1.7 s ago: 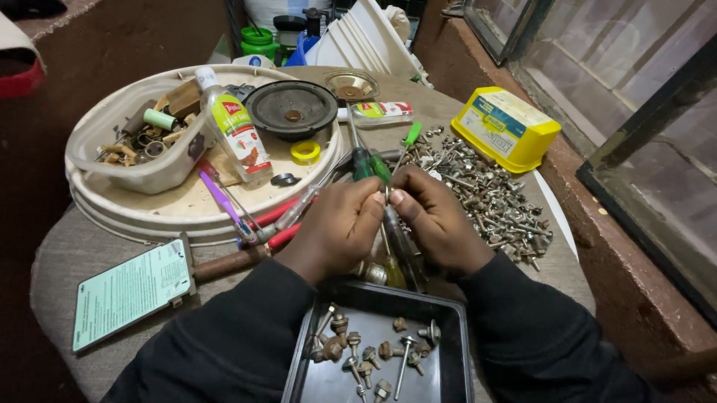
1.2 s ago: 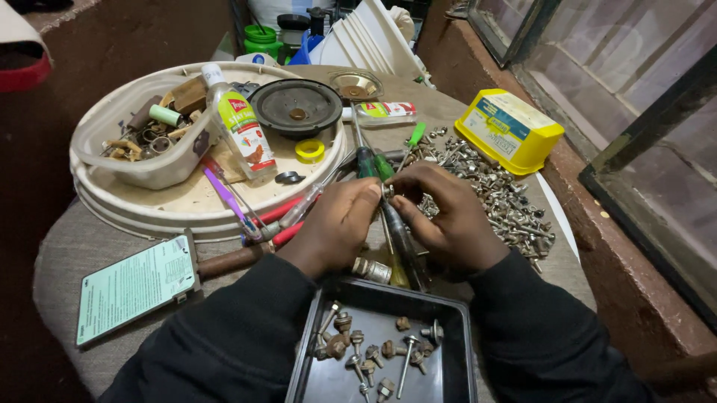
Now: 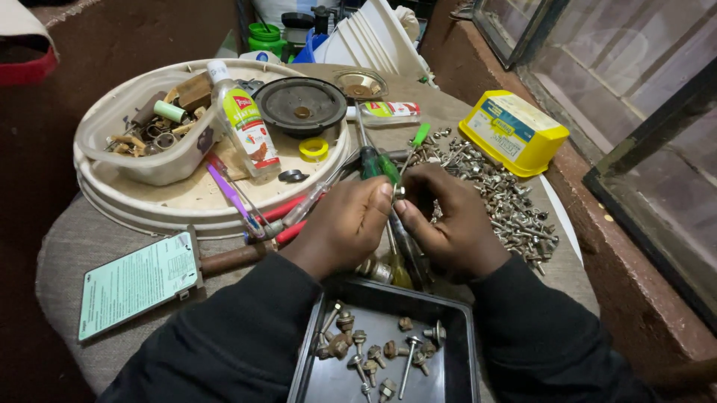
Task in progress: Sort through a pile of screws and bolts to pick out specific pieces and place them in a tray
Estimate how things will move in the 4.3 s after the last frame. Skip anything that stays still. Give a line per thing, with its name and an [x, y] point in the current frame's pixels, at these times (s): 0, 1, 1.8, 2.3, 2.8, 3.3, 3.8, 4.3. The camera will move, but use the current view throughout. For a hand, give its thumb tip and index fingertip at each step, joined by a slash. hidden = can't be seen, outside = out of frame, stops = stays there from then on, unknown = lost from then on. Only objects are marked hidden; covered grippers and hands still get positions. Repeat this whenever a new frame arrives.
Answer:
left hand: [387, 186]/[383, 211] [385, 184]/[385, 210] [396, 194]/[386, 209] [393, 196]/[386, 222] [387, 184]/[383, 210] [380, 180]/[388, 202] [389, 195]/[401, 192] [390, 198]/[399, 196]
right hand: [398, 200]/[401, 188] [406, 195]/[403, 211] [401, 199]/[398, 197] [393, 216]/[403, 212] [403, 191]/[392, 191] [395, 199]/[399, 168] [406, 190]/[403, 191] [403, 199]/[404, 180]

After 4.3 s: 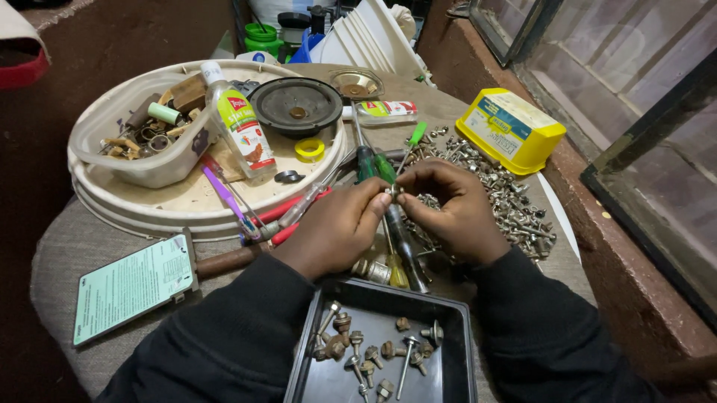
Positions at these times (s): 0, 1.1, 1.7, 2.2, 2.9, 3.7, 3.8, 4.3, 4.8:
small silver bolt: [391, 191] [352, 210] hidden hidden hidden hidden hidden hidden hidden
left hand: [385, 198]/[395, 196] [367, 222]/[362, 213] [367, 186]/[363, 183] [362, 185]/[356, 185] [355, 184]/[350, 183] [356, 188]/[350, 188] [357, 189]/[351, 188] [359, 185]/[351, 184] [358, 190]/[353, 189]
right hand: [398, 198]/[399, 180] [452, 181]/[450, 165] [442, 157]/[441, 152] [438, 179]/[440, 166] [448, 165]/[451, 151] [466, 159]/[465, 151] [468, 158]/[466, 149] [457, 143]/[456, 135] [432, 160]/[427, 151]

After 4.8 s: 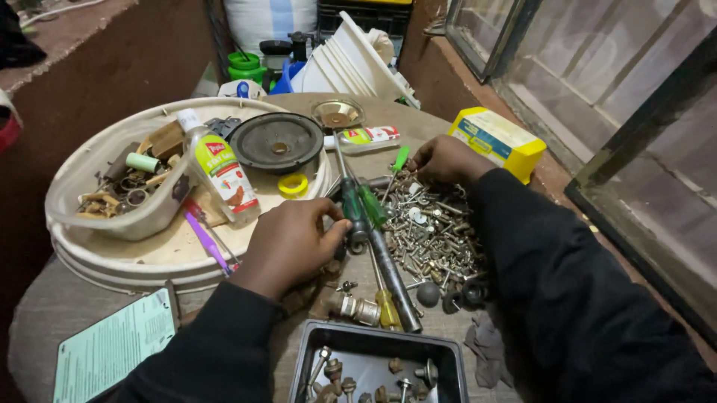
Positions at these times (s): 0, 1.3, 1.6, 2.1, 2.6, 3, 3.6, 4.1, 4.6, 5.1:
small silver bolt: hidden hidden hidden hidden hidden [367, 229] [382, 239] [383, 237] stops
left hand: [343, 225]/[338, 224] [373, 218]/[371, 210] [381, 224]/[383, 218] [386, 238]/[386, 230] [376, 247]/[369, 237] [370, 236]/[366, 224] [381, 250]/[387, 233] [382, 246]/[378, 233] [376, 234]/[379, 221] [377, 248]/[381, 242]
right hand: [418, 182]/[413, 173] [380, 210]/[370, 199] [385, 214]/[382, 203] [389, 232]/[389, 216] [437, 236]/[437, 230] [454, 214]/[457, 212] [425, 237]/[417, 228] [414, 240]/[404, 226] [414, 236]/[405, 224] [437, 188]/[434, 178]

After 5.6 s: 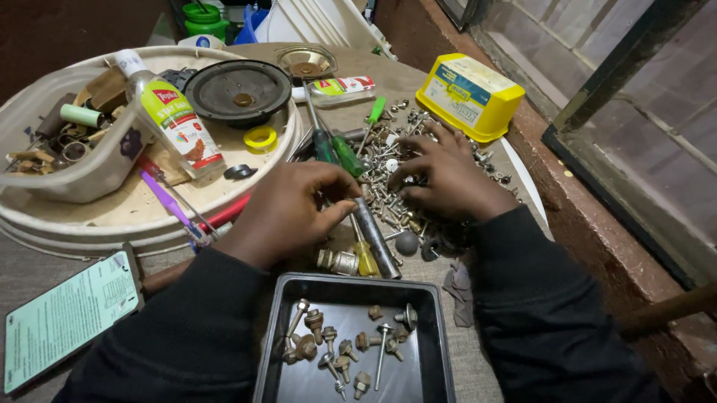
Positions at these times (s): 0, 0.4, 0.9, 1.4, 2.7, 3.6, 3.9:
small metal nut: hidden [391, 164] [378, 187] [370, 179] [370, 173] [381, 197] [371, 196]
left hand: [356, 205]/[358, 194] [355, 194]/[366, 182] [366, 194]/[378, 196] [368, 188]/[376, 161] [358, 179]/[361, 170] [362, 197]/[364, 158] [368, 190]/[369, 158]
right hand: [404, 198]/[395, 183] [392, 175]/[392, 154] [373, 194]/[382, 184] [373, 188]/[369, 178] [370, 182]/[367, 160] [381, 210]/[385, 200] [370, 205]/[368, 194]

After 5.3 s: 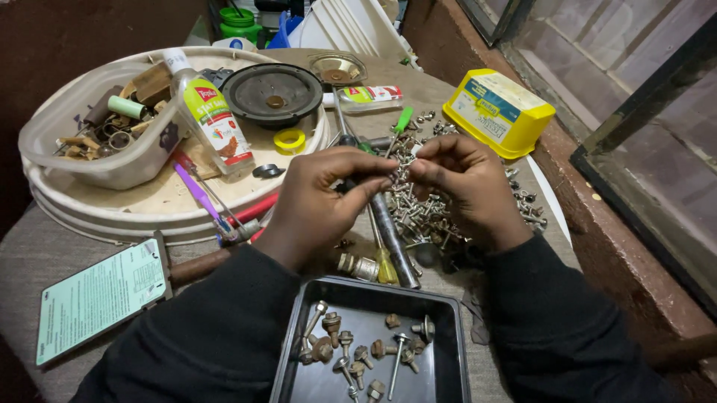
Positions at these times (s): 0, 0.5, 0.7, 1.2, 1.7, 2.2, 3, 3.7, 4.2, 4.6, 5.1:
small silver bolt: [393, 176] [394, 177] [393, 176] [397, 184] [403, 199] [393, 213] hidden hidden hidden [397, 210] [397, 205]
small metal nut: [411, 162] [400, 174] [398, 175] [401, 181] [409, 196] hidden hidden hidden hidden hidden hidden
left hand: [390, 178]/[397, 165] [394, 179]/[396, 164] [394, 180]/[396, 163] [397, 189]/[398, 173] [397, 206]/[402, 193] [391, 216]/[391, 205] [390, 222]/[391, 213] [391, 223]/[393, 214] [389, 224]/[392, 212] [388, 214]/[399, 204] [390, 208]/[398, 202]
right hand: [415, 166]/[420, 151] [401, 183]/[399, 156] [406, 179]/[399, 158] [404, 183]/[399, 165] [408, 197]/[401, 185] [436, 188]/[430, 178] [496, 145]/[494, 130] [525, 131]/[519, 137] [492, 206]/[494, 199] [487, 217]/[489, 208] [482, 183]/[475, 178]

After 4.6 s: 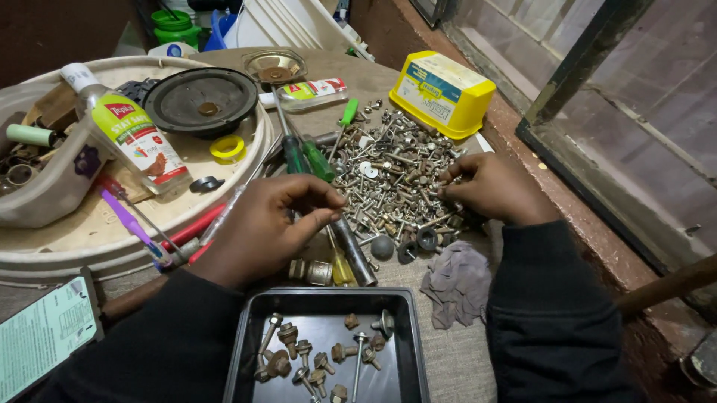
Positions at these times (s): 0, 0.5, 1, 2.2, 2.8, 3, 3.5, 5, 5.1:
small silver bolt: [342, 208] [340, 203] hidden hidden hidden hidden hidden [333, 186] [332, 186]
left hand: [333, 214]/[343, 202] [333, 208]/[340, 201] [333, 215]/[340, 204] [333, 218]/[340, 208] [322, 201]/[328, 190] [322, 200]/[328, 188] [323, 202]/[329, 190] [327, 193]/[335, 179] [327, 189]/[333, 178]
right hand: [441, 201]/[443, 191] [430, 168]/[423, 164] [433, 155]/[434, 151] [420, 190]/[419, 176] [379, 143]/[380, 132] [363, 179]/[354, 164] [380, 173]/[372, 152] [344, 183]/[332, 160] [334, 188]/[323, 165]

